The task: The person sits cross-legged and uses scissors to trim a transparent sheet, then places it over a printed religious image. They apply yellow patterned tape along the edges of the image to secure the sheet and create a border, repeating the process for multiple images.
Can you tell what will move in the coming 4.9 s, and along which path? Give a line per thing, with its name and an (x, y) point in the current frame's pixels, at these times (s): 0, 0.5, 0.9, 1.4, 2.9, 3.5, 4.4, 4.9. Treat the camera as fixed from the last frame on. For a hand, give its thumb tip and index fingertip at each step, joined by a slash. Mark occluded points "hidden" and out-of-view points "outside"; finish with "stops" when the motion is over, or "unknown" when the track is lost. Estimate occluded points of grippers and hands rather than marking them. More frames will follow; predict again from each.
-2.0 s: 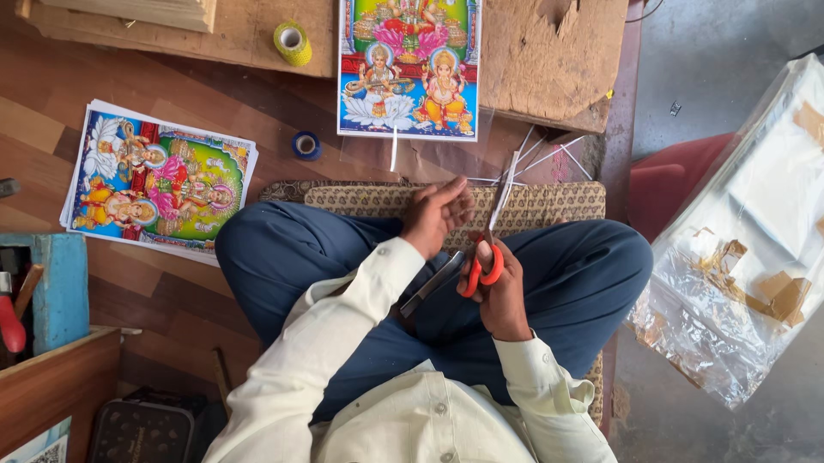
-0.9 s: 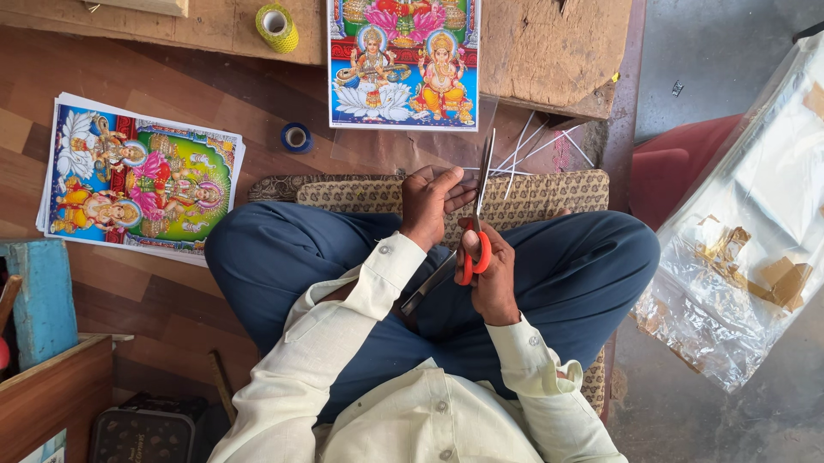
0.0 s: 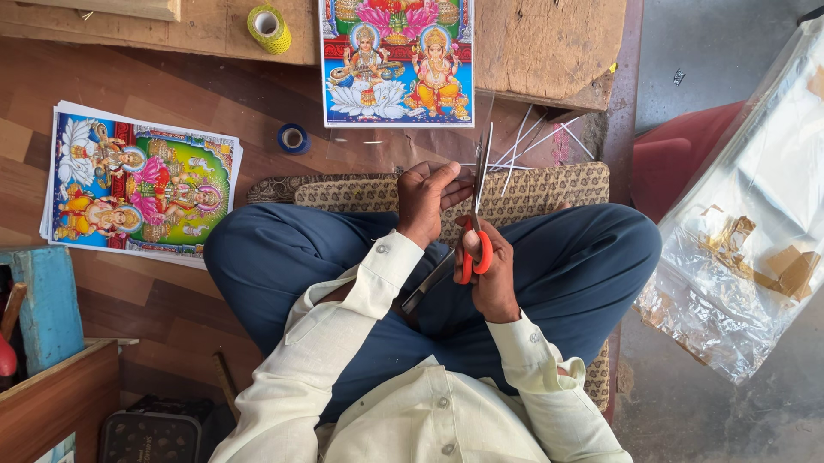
orange-handled scissors: (475, 223) (475, 223) (473, 220) (473, 222) (482, 211) (485, 202) (490, 179) (489, 175)
left hand: (452, 166)/(456, 168) (454, 164)/(458, 168) (454, 166)/(453, 167) (457, 168)/(455, 169) (464, 175)/(466, 177) (464, 182)/(469, 180) (464, 192)/(456, 203) (459, 198)/(461, 195)
right hand: (469, 231)/(456, 221) (466, 231)/(457, 219) (473, 228)/(455, 219) (467, 228)/(456, 218) (474, 213)/(464, 216) (479, 203)/(469, 205) (488, 182)/(471, 190) (484, 175)/(478, 194)

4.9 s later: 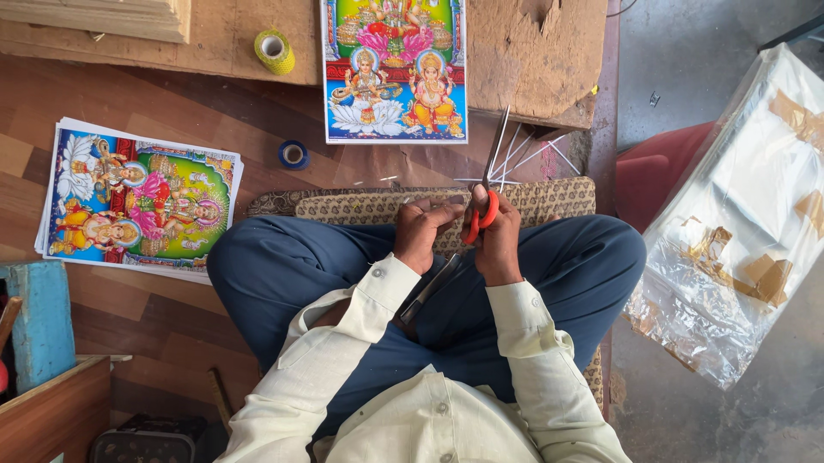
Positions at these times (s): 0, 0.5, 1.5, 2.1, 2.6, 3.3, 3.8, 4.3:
orange-handled scissors: (485, 186) (491, 182) (494, 162) (494, 166) (495, 162) (492, 247) (501, 237) (495, 250)
transparent plastic sheet: (413, 168) (414, 174) (408, 186) (409, 184) (406, 185) (389, 168) (399, 133) (400, 142)
left hand: (457, 209)/(459, 206) (453, 220)/(452, 220) (443, 230)/(439, 232) (440, 229)/(439, 228) (435, 234)/(434, 230) (413, 205)/(412, 185) (330, 128)/(306, 107) (461, 176)/(462, 178)
right hand: (480, 187)/(475, 205) (485, 181)/(474, 190) (492, 158)/(478, 166) (485, 162)/(477, 172) (489, 154)/(479, 165) (480, 248)/(476, 239) (497, 241)/(484, 235) (503, 249)/(472, 256)

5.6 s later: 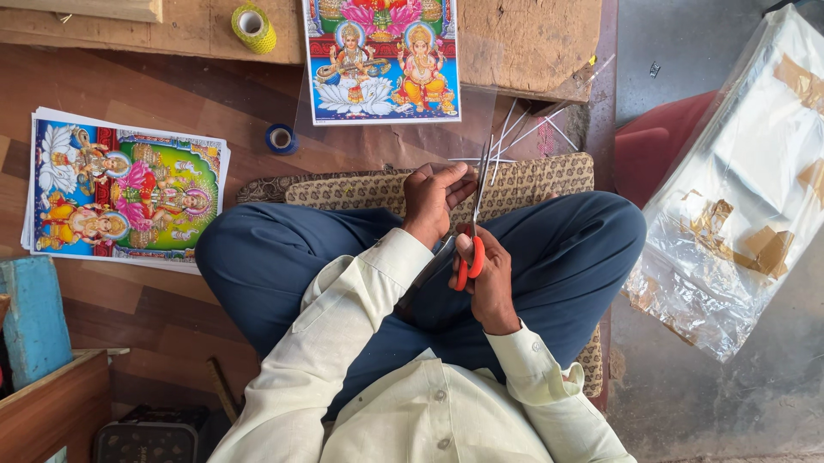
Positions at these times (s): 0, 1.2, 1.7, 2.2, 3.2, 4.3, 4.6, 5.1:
orange-handled scissors: (472, 229) (478, 217) (476, 218) (479, 202) (484, 191) (493, 177) (491, 207) (420, 286)
transparent plastic sheet: (398, 122) (396, 135) (395, 135) (399, 135) (399, 140) (400, 149) (397, 149) (404, 157)
left hand: (460, 167)/(461, 166) (457, 181)/(459, 181) (455, 180)/(456, 180) (457, 186)/(459, 187) (455, 194)/(458, 191) (444, 209)/(446, 202) (439, 200)/(440, 200) (435, 187)/(444, 193)
right hand: (463, 234)/(455, 229) (466, 225)/(454, 222) (464, 228)/(454, 228) (475, 206)/(458, 209) (476, 191)/(468, 210) (480, 177)/(471, 190) (482, 206)/(467, 215) (423, 314)/(427, 291)

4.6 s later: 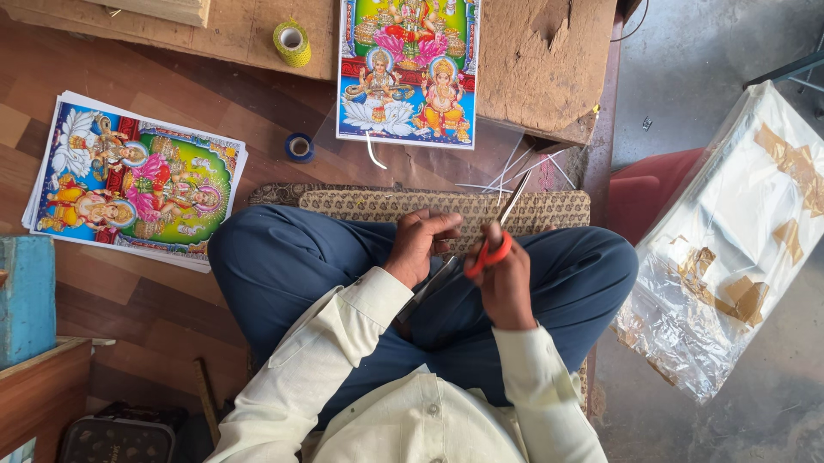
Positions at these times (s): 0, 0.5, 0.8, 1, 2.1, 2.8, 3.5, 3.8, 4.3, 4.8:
orange-handled scissors: (496, 231) (421, 301) (421, 292) stops
transparent plastic sheet: (418, 167) (425, 175) (495, 231) (557, 279) (548, 316) (665, 304) (589, 265) (590, 278) (632, 335) (474, 256)
left hand: (453, 219)/(453, 219) (451, 206)/(459, 213) (507, 279)/(513, 281) (512, 283)/(526, 282) (473, 288)/(469, 299) (626, 304)/(605, 310) (504, 276)/(496, 287) (515, 287)/(509, 295) (573, 323)/(567, 322) (413, 250)/(404, 261)
right hand: (495, 227)/(479, 235) (429, 326)/(434, 304) (566, 259)/(536, 243) (623, 330)/(615, 319) (624, 276)/(666, 238) (638, 335)/(669, 292) (623, 275)/(673, 242) (700, 289)/(759, 289) (582, 310)/(639, 266) (653, 273)/(647, 251)

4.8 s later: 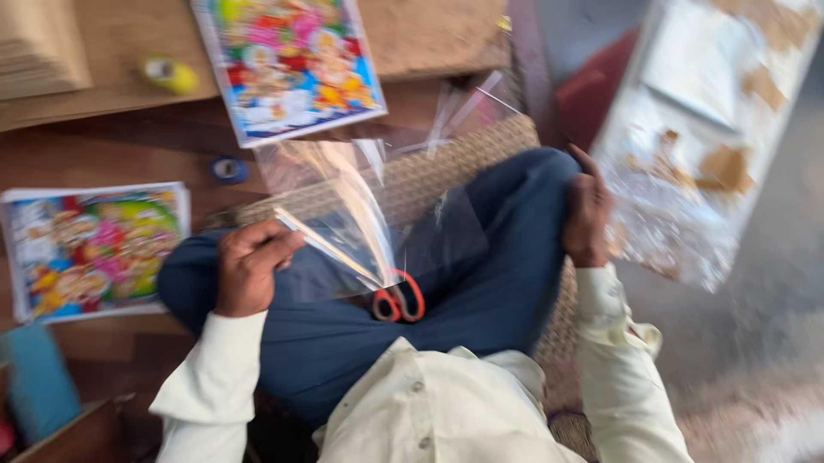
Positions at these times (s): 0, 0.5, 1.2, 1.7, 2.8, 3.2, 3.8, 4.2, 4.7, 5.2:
transparent plastic sheet: (367, 221) (243, 138) (261, 38) (269, 35) (264, 36) (267, 29) stops
left hand: (297, 235)/(296, 248) (56, 106)/(93, 140) (287, 125)/(300, 131) (234, 149)/(205, 102) (227, 139)/(213, 120) (242, 141)/(231, 128) (237, 141)/(235, 136) (239, 143)/(239, 140) (244, 140)/(241, 138) (245, 139)/(243, 136)
right hand: (582, 176)/(577, 156) (413, 279)/(421, 266) (339, 94)/(336, 85) (343, 93)/(354, 66) (337, 121)/(336, 80) (348, 112)/(351, 79) (351, 108)/(354, 80) stops

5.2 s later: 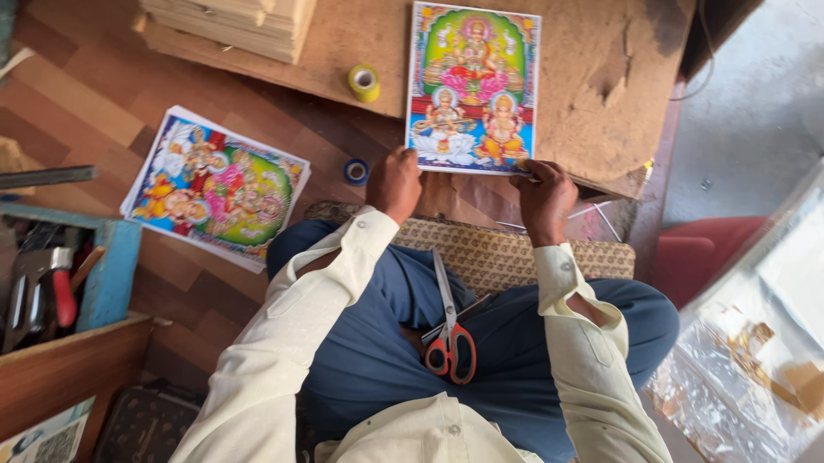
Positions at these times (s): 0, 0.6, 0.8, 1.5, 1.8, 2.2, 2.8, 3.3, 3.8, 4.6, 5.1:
yellow patterned tape roll: (364, 84) (366, 82) (452, 149) (480, 222) (479, 225) (454, 208) (379, 176) (386, 168) stops
left hand: (416, 168)/(415, 166) (381, 96)/(373, 78) (448, 169)/(443, 148) (468, 235)/(471, 221) (476, 240)/(475, 225) (473, 222)/(454, 208) (412, 165)/(387, 150) (416, 157)/(409, 155) stops
right hand: (514, 180)/(528, 162) (511, 219)/(521, 204) (520, 221)/(515, 206) (510, 225)/(499, 218) (498, 225)/(495, 224) (494, 203)/(494, 204) (531, 176)/(530, 185) (535, 172)/(531, 180) (533, 170)/(530, 178) (527, 167)/(531, 164) (529, 168)/(532, 164)

